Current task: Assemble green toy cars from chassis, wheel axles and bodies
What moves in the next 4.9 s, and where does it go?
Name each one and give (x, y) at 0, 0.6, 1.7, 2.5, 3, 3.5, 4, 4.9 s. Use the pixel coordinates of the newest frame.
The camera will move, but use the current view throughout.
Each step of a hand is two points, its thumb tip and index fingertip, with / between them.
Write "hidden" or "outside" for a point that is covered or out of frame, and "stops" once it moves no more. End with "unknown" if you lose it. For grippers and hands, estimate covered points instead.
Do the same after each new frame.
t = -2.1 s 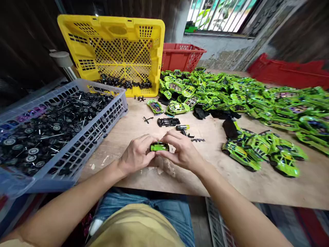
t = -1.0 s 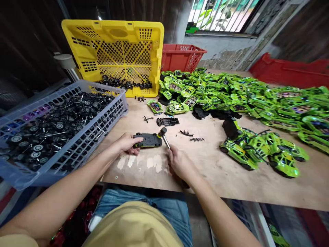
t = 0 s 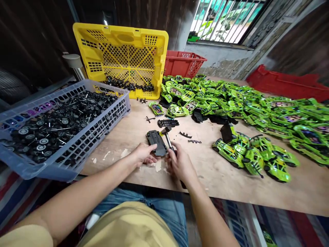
green toy car with black underside: (156, 143) (154, 150) (229, 134) stops
small hammer with black handle: (172, 149) (166, 144) (181, 147) stops
black car chassis: (168, 123) (168, 123) (169, 122) (140, 144) (147, 131) (144, 129) (151, 119) (146, 127)
green car body shell: (156, 108) (156, 108) hidden (139, 115) stops
metal axle with black wheels: hidden hidden hidden hidden (146, 100) (160, 145) (160, 141) (160, 134)
left hand: (161, 145)/(161, 155) (160, 148)/(154, 158) unknown
right hand: (168, 148)/(168, 142) (168, 146)/(165, 135) (171, 129)/(171, 123) (143, 110)/(143, 112) (146, 101)/(147, 102) (162, 136)/(162, 139) (159, 115)/(162, 119) (161, 134)/(160, 134)

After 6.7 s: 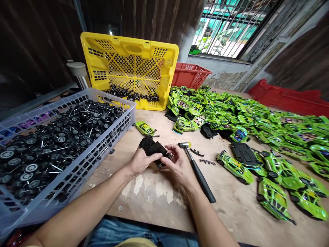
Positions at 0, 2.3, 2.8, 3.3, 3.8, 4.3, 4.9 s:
black car chassis: (155, 151) (145, 150) (146, 152) (148, 151) (144, 144) (140, 142) (144, 142)
green car body shell: (145, 128) (145, 128) (145, 128) (145, 128) (145, 128) (159, 134) (152, 143)
metal axle with black wheels: (164, 161) (145, 161) (145, 164) (146, 162) (145, 156) hidden hidden
metal axle with black wheels: hidden (108, 111) (146, 142) (150, 141) (144, 135) hidden hidden
left hand: (162, 153)/(162, 147) (133, 128)/(154, 140) (140, 129)/(159, 144) (143, 131)/(159, 143) (138, 129)/(152, 134) (133, 127)/(145, 129) (139, 133)/(145, 127)
right hand: (161, 157)/(166, 147) (110, 112)/(112, 112) (150, 144)/(149, 143) (154, 142)/(153, 141) (151, 124)/(151, 126) (162, 131)/(159, 125) (151, 149)/(150, 136)

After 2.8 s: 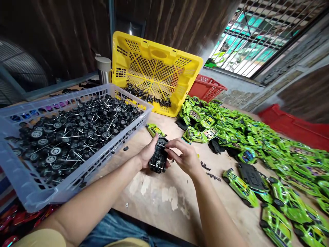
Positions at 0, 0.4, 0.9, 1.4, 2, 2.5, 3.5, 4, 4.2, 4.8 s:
black car chassis: (159, 155) (160, 154) (157, 147) (154, 144) (159, 145) (160, 142) (158, 145) (161, 146) (164, 151) (171, 160)
green car body shell: (155, 130) (155, 130) (155, 130) (172, 141) (165, 148) (165, 147) (164, 149) (165, 148) (163, 149) (169, 156)
metal axle with black wheels: (156, 167) (157, 165) (156, 159) hidden hidden hidden hidden hidden hidden hidden
metal axle with black wheels: (162, 145) (165, 145) (158, 138) hidden hidden hidden hidden hidden hidden hidden
left hand: (156, 132)/(172, 149) (157, 134)/(172, 149) (153, 131)/(166, 139) (151, 129)/(159, 132) (157, 136)/(161, 130) (157, 137)/(162, 131) (157, 134)/(162, 133) (168, 143)/(168, 138) (168, 143)/(168, 139) (175, 157)/(174, 153)
right hand: (167, 148)/(164, 147) (169, 147)/(168, 146) (166, 128)/(165, 130) (178, 138)/(174, 131) (165, 153)/(165, 140) (162, 155)/(164, 140) (161, 154)/(163, 140) (160, 155)/(172, 137) (165, 153)/(175, 136) (176, 146)/(176, 145)

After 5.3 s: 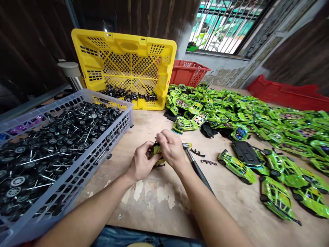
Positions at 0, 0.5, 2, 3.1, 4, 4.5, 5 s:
black car chassis: (156, 156) (160, 159) (179, 174) (173, 180) (183, 184) (186, 191) (187, 189)
green car body shell: (158, 152) (162, 155) (180, 178) (174, 185) (183, 188) (185, 195) (185, 193)
left hand: (161, 154)/(159, 150) (165, 156)/(164, 150) (181, 183)/(181, 179) (178, 184)/(179, 179) (188, 191)/(183, 184) (189, 198)/(188, 191) (187, 195)/(185, 192)
right hand: (159, 132)/(159, 144) (176, 132)/(167, 145) (186, 180)/(187, 176) (188, 167)/(186, 180) (203, 161)/(192, 168) (192, 196)/(187, 188) (191, 193)/(188, 184)

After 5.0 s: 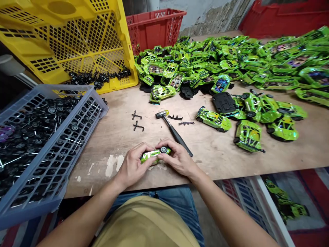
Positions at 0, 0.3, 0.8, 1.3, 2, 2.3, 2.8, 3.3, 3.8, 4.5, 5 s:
black car chassis: (155, 152) (157, 156) (162, 155) (157, 153) (147, 142) (144, 143) (141, 143) (146, 140) (136, 137) (147, 136) (142, 143)
green car body shell: (153, 156) (156, 160) (162, 159) (159, 157) (145, 149) (142, 141) (138, 142) (146, 136) (146, 134) (146, 131) (142, 150)
left hand: (155, 157)/(155, 155) (164, 165)/(159, 157) (163, 159)/(163, 159) (151, 158)/(151, 150) (143, 141)/(146, 137) (151, 146)/(145, 132) (150, 144)/(144, 137) (145, 142)/(145, 137) (149, 142)/(145, 139) (147, 142)/(143, 135) (133, 138)/(133, 139)
right hand: (157, 154)/(157, 148) (165, 135)/(164, 146) (164, 128)/(164, 146) (166, 134)/(168, 143) (151, 161)/(150, 151) (140, 127)/(147, 130) (135, 126)/(143, 132) (149, 133)/(149, 134) (123, 134)/(135, 124) (170, 107)/(148, 116) (150, 124)/(147, 125)

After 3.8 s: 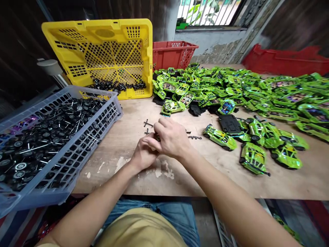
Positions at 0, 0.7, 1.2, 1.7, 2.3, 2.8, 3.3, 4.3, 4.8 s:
small hammer with black handle: (184, 142) (184, 142) (184, 142) (184, 142) (196, 145) (173, 154) (188, 148) (179, 167) (189, 160)
black car chassis: (153, 143) (162, 143) (153, 150) (154, 149) (150, 148) (147, 148) (152, 154) (159, 157) (163, 157)
green car body shell: (160, 141) (161, 138) (153, 157) (155, 152) (149, 155) (148, 154) (150, 148) (160, 153) (164, 153)
left hand: (164, 149)/(160, 145) (161, 149)/(158, 141) (146, 143)/(146, 145) (146, 144)/(150, 150) (149, 147)/(144, 151) (145, 146)/(142, 150) (147, 155)/(139, 149) (156, 158)/(152, 151) (158, 158)/(162, 151)
right hand: (145, 137)/(153, 131) (188, 121)/(165, 125) (168, 133)/(163, 133) (165, 155)/(163, 148) (196, 156)/(189, 149) (181, 158)/(176, 147) (180, 158)/(182, 143) (185, 181)/(176, 160) (176, 162)/(175, 147)

